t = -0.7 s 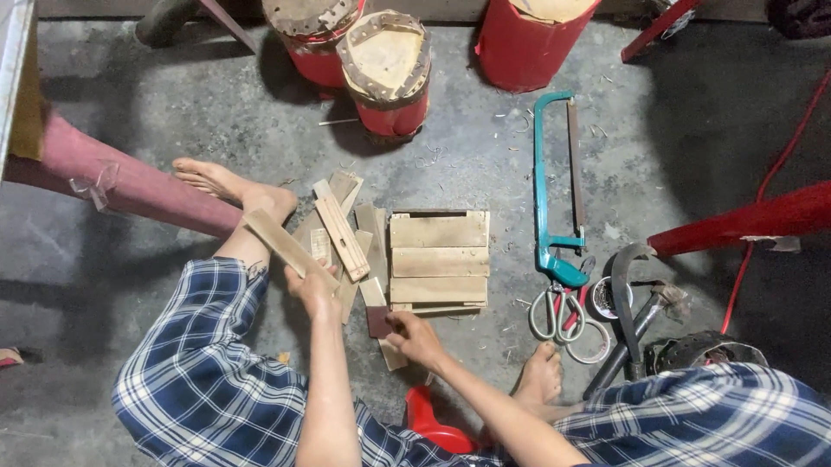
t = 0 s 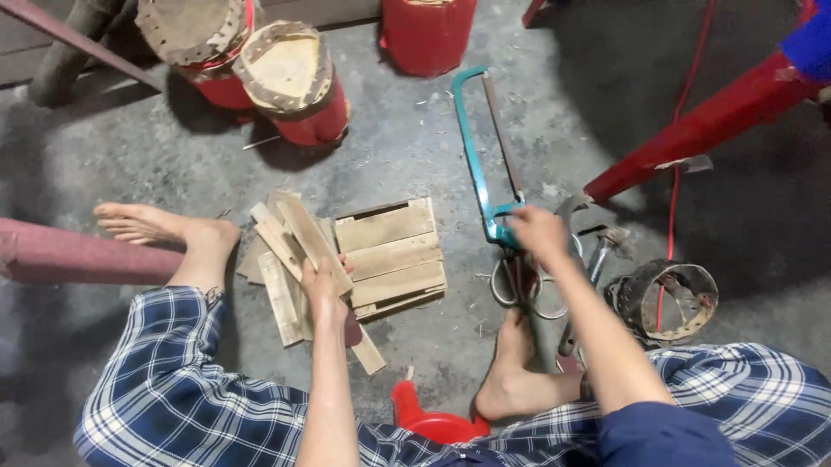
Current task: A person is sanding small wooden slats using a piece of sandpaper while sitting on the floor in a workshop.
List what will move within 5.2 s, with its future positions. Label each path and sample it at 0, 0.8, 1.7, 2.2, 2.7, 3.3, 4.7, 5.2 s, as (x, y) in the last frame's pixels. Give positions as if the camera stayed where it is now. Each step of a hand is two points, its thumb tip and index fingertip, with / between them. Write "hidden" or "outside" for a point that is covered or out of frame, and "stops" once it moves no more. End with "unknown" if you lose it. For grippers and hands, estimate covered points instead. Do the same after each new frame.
flat wooden slat: (314, 244) (361, 225) (434, 259) (424, 264) (382, 249) (375, 235) (399, 239) (397, 245)
curved sickle knife: (571, 240) (571, 240) (571, 240) (571, 240) (571, 240) (576, 278) (348, 277) (358, 262)
left hand: (322, 258)/(321, 251) (362, 237)/(360, 227) (428, 279)/(420, 272) (414, 262)/(413, 257) (380, 254)/(377, 247) (364, 244)/(367, 234) (386, 248)/(390, 259) (391, 251)/(399, 258)
right hand: (514, 222)/(515, 216) (593, 291)/(600, 280) (418, 250)/(415, 245) (419, 248)/(417, 254) (565, 252)/(579, 236) (598, 313)/(609, 309) (448, 295)/(452, 298) (452, 291)/(455, 291)

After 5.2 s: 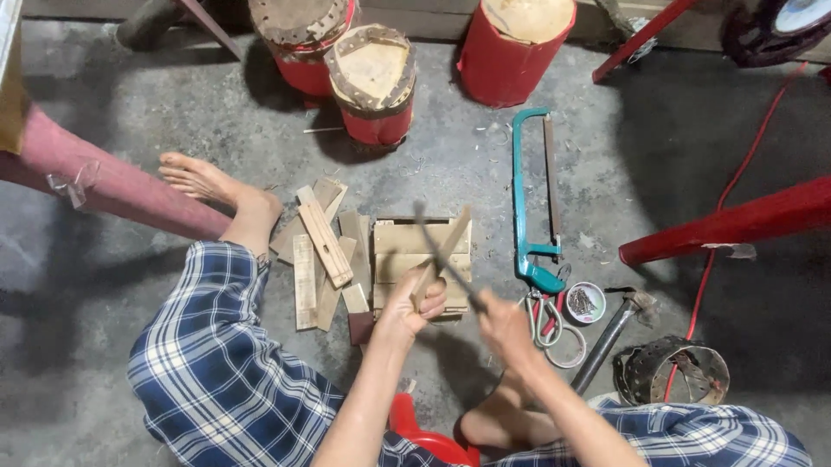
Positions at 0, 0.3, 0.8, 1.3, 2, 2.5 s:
flat wooden slat: (441, 257) (437, 256) (447, 266) (440, 261) (448, 274) (450, 267)
curved sickle knife: (449, 269) (440, 273) (480, 241) (467, 257) (511, 239) (544, 222)
left hand: (434, 261)/(441, 269) (425, 265)/(430, 269) (438, 261)/(451, 264) (432, 261)/(440, 270) (442, 269)/(460, 269) (439, 273)/(452, 269)
right hand: (481, 312)/(484, 312) (475, 316)/(478, 318) (503, 289)/(505, 288) (487, 301)/(492, 304) (511, 281)/(512, 282) (531, 276)/(530, 269)

